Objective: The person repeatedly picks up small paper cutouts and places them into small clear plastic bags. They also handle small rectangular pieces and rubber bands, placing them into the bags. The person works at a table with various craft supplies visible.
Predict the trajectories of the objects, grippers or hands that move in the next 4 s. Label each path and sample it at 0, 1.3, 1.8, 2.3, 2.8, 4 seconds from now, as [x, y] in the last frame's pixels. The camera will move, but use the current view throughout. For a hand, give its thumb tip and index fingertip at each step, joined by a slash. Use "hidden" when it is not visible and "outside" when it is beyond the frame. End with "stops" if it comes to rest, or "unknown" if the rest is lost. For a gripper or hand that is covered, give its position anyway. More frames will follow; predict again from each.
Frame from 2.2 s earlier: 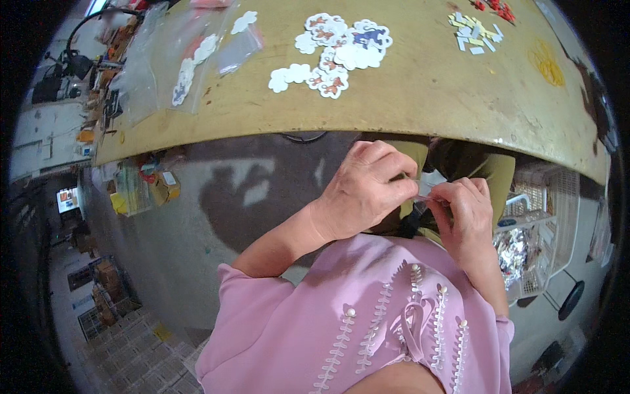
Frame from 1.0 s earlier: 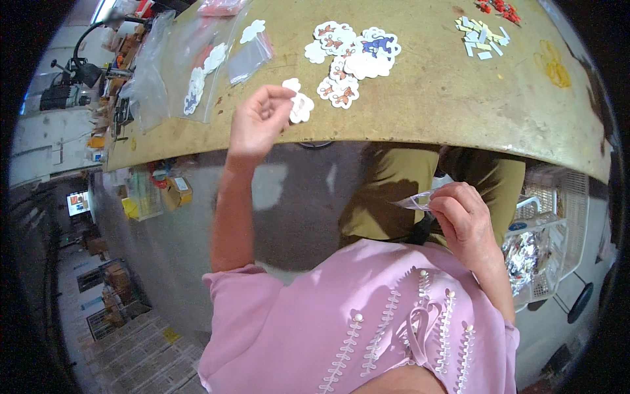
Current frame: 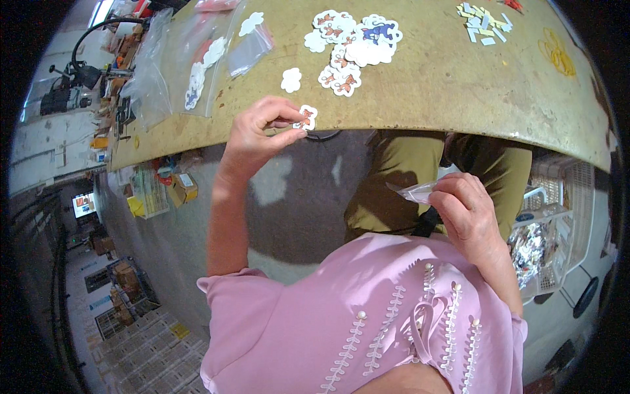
small clear zip bag: [417, 193] [431, 162] [459, 156] [485, 135] [496, 153] [492, 161]
small red and gray plastic piece: hidden hidden outside [479, 125] [497, 153] [491, 162]
left hand: [300, 132]/[300, 120] [339, 70]/[349, 64] outside [470, 135]/[486, 114] outside [443, 41]/[442, 35]
right hand: [438, 211]/[436, 198] [453, 187]/[452, 169] [479, 179]/[477, 162] [483, 158]/[481, 137] [505, 179]/[509, 165] [498, 186]/[500, 172]

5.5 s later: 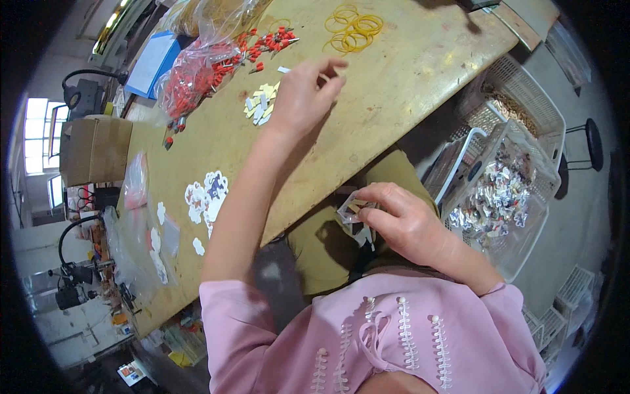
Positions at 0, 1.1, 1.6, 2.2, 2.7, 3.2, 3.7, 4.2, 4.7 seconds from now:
small clear zip bag: [352, 210] [340, 225] [330, 239] [329, 250] [330, 249] [333, 252] [338, 242] [342, 246] [330, 238]
small yellow rectangular strip: [354, 208] [339, 226] hidden hidden hidden hidden hidden hidden hidden
left hand: [336, 81]/[334, 73] [323, 247]/[331, 239] [315, 265]/[307, 232] [323, 245]/[320, 240] [333, 252]/[328, 240] [331, 258]/[318, 250] [328, 245]/[328, 243] [330, 247]/[330, 245] [333, 235]/[332, 234]
right hand: [369, 227]/[368, 215] [355, 239]/[346, 233] [348, 246]/[340, 242] [337, 248]/[334, 241] [344, 244]/[339, 239] [348, 247]/[344, 242] [341, 233]/[336, 224] [345, 230]/[344, 230] [342, 228]/[344, 226]

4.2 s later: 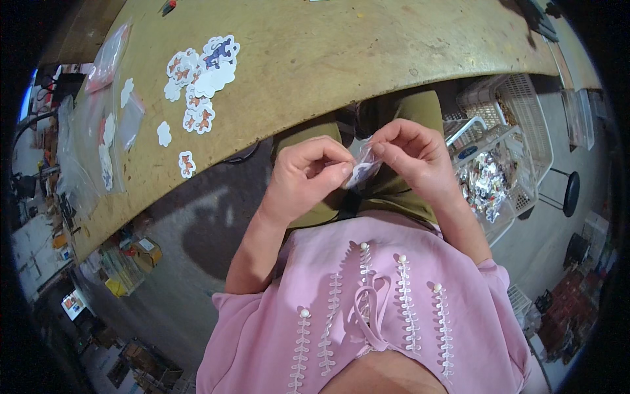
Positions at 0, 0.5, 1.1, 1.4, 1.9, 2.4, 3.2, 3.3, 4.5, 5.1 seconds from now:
small clear zip bag: [362, 164] [345, 154] [414, 136] hidden hidden hidden hidden hidden hidden hidden
small clear zip bag: hidden hidden hidden hidden [132, 123] [337, 162] [354, 156] [355, 153] [343, 169] [344, 170]
blue cat paper cutout: [220, 52] [220, 52] [220, 52] [220, 52] [220, 52] [220, 52] [220, 52] [220, 52] [289, 70] [282, 82]
left hand: [345, 162]/[347, 160] [350, 151]/[348, 149] [333, 159]/[329, 159] [144, 112]/[141, 118] [119, 123]/[121, 125] [310, 165]/[310, 162] [332, 161]/[332, 158] [335, 167]/[337, 164] [291, 91]/[284, 55] [275, 88]/[273, 76]
right hand: [373, 146]/[371, 146] [366, 145]/[367, 144] [441, 126]/[436, 122] [515, 150]/[516, 144] [478, 137]/[476, 128] [346, 163]/[342, 170] [355, 149]/[359, 173] [359, 143]/[361, 171] [367, 179]/[357, 172] [366, 181]/[359, 171]

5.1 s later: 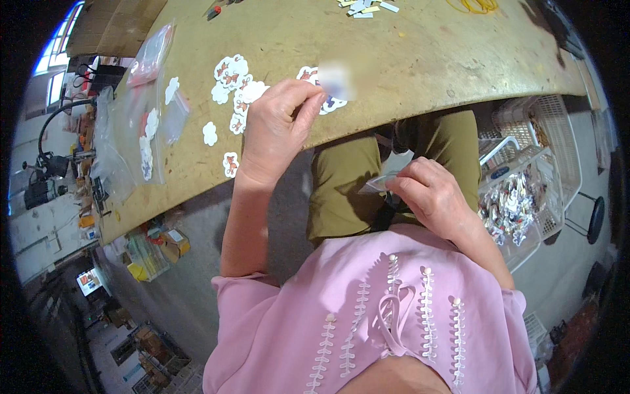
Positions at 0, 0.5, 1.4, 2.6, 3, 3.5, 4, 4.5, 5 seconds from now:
small clear zip bag: [381, 183] [379, 163] [362, 171] [365, 190] [358, 184] [370, 167] [384, 177] [398, 143] [402, 157]
brown mouse paper cutout: [231, 164] [231, 164] [231, 164] [233, 164] [308, 188] hidden hidden hidden hidden
blue cat paper cutout: [329, 97] [368, 141] [361, 166] hidden [348, 171] [363, 160] [378, 149] [393, 138] hidden
small red and gray plastic piece: hidden hidden hidden hidden hidden hidden [212, 10] [277, 31] hidden
left hand: [321, 100]/[319, 89] [335, 148]/[330, 138] [338, 169]/[339, 161] [236, 173]/[230, 161] [299, 195]/[292, 189] [358, 194]/[361, 185] [241, 22]/[238, 8] [277, 45]/[276, 32] [385, 146]/[397, 136]
right hand: [401, 195]/[395, 185] [397, 178]/[387, 171] [383, 187]/[369, 179] [388, 202]/[377, 192] [380, 206]/[370, 190] [382, 210]/[378, 194] [401, 198]/[392, 182] [416, 174]/[412, 158] [407, 182]/[408, 168]

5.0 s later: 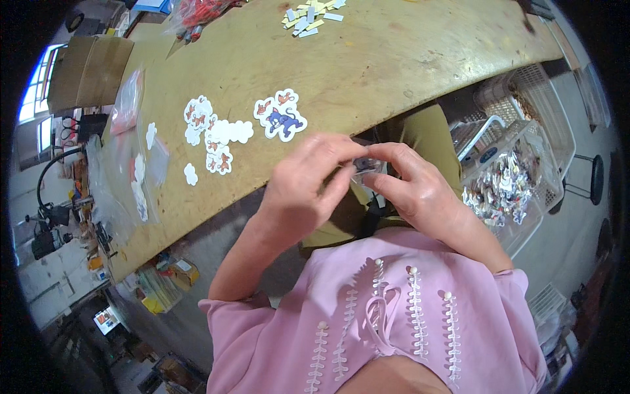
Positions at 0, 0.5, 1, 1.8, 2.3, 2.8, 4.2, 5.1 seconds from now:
small clear zip bag: [367, 169] [372, 165] [384, 145] [382, 161] [380, 163] [406, 145] [398, 163] [364, 174]
small yellow rectangular strip: hidden hidden hidden [314, 42] [318, 67] [404, 142] hidden hidden
left hand: [347, 163]/[356, 152] [278, 5]/outside [331, 13]/[333, 12] [304, 46]/[302, 36] [308, 73]/[305, 66] [392, 144]/[394, 131] [373, 175]/[387, 164] [368, 185]/[362, 162]
right hand: [379, 192]/[377, 179] [394, 188]/[385, 175] [408, 169]/[405, 157] [399, 180]/[395, 172] [397, 184]/[391, 174] [407, 167]/[407, 151] [406, 182]/[398, 170] [389, 186]/[385, 180]

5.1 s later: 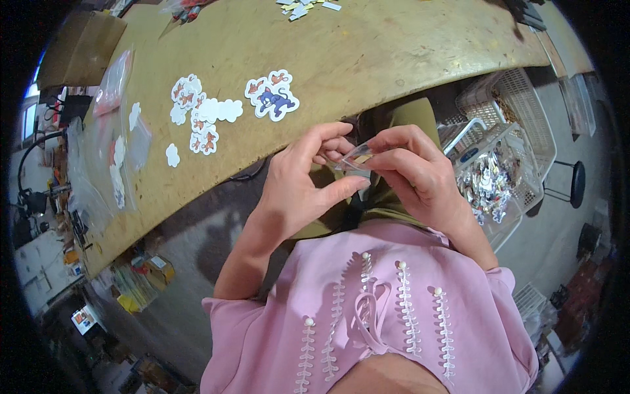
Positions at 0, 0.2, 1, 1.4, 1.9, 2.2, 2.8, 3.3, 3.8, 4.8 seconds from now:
small clear zip bag: [353, 158] [363, 165] [378, 162] [463, 154] hidden hidden hidden hidden hidden hidden
small clear zip bag: hidden hidden hidden hidden [150, 135] [138, 143] [316, 183] [333, 183] [349, 184] [356, 188]
blue cat paper cutout: [275, 101] [275, 101] [275, 101] [275, 101] [275, 101] [275, 101] [275, 101] [275, 101] [275, 101] [289, 122]
left hand: [357, 169]/[351, 146] [352, 167]/[349, 162] [370, 165]/[363, 162] [279, 148]/[272, 148] [142, 141]/[141, 144] [131, 149]/[130, 151] [290, 184]/[288, 184] [325, 190]/[319, 189] [331, 184]/[335, 178] [294, 144]/[282, 112]
right hand: [378, 171]/[375, 163] [380, 160]/[377, 148] [387, 157]/[380, 156] [481, 142]/[477, 141] [478, 148]/[478, 149] [417, 141]/[412, 134] [338, 198]/[336, 205] [330, 187]/[338, 192] [347, 202]/[359, 206] [379, 198]/[371, 190]

